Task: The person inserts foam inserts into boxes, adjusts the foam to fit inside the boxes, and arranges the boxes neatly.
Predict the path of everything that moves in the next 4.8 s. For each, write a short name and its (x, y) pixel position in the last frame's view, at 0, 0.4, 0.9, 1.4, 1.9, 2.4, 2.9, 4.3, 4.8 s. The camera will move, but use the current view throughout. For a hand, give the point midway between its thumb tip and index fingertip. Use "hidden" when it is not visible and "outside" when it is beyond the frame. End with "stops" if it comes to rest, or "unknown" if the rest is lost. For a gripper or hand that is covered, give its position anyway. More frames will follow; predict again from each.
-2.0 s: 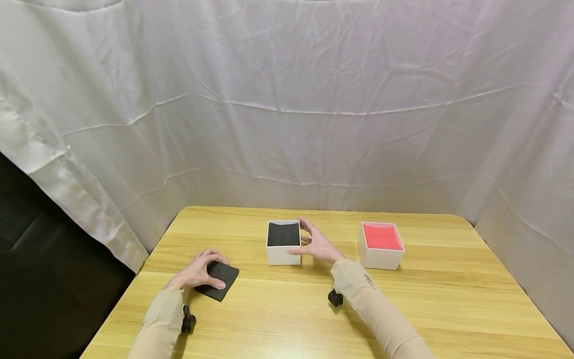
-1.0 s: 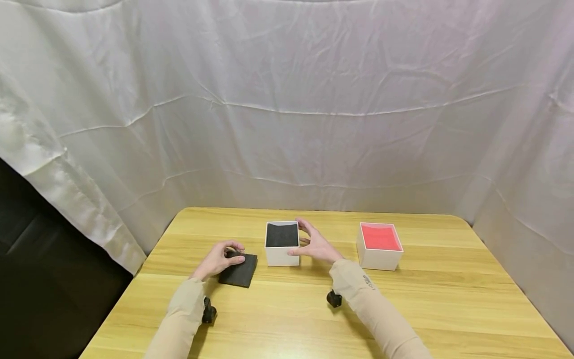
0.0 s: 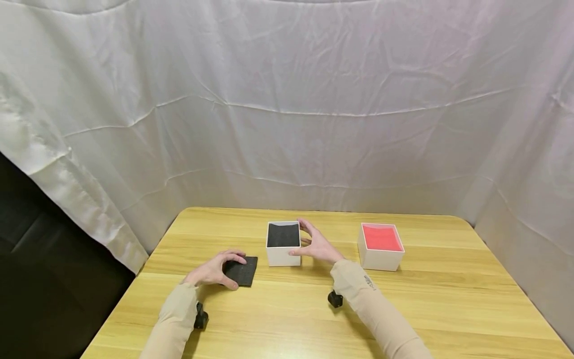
black square foam insert: (239, 271) (240, 270) (240, 271) (238, 269) (238, 260) (245, 247) (254, 240) (280, 227) (283, 230)
left hand: (244, 276) (242, 276) (242, 275) (242, 271) (240, 257) (245, 245) (251, 235) (274, 218) (278, 220)

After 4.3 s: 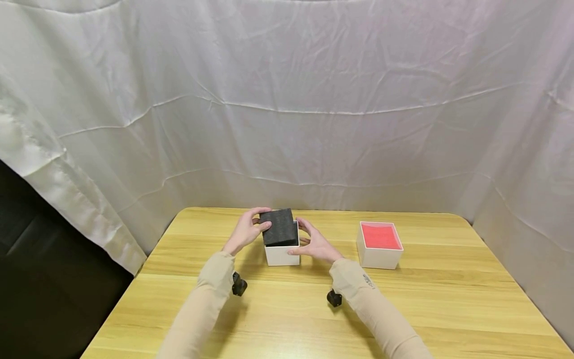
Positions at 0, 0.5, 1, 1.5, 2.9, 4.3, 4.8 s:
left hand: (273, 217) (277, 219) (277, 220) (279, 221) (286, 226) (292, 236) (290, 237)

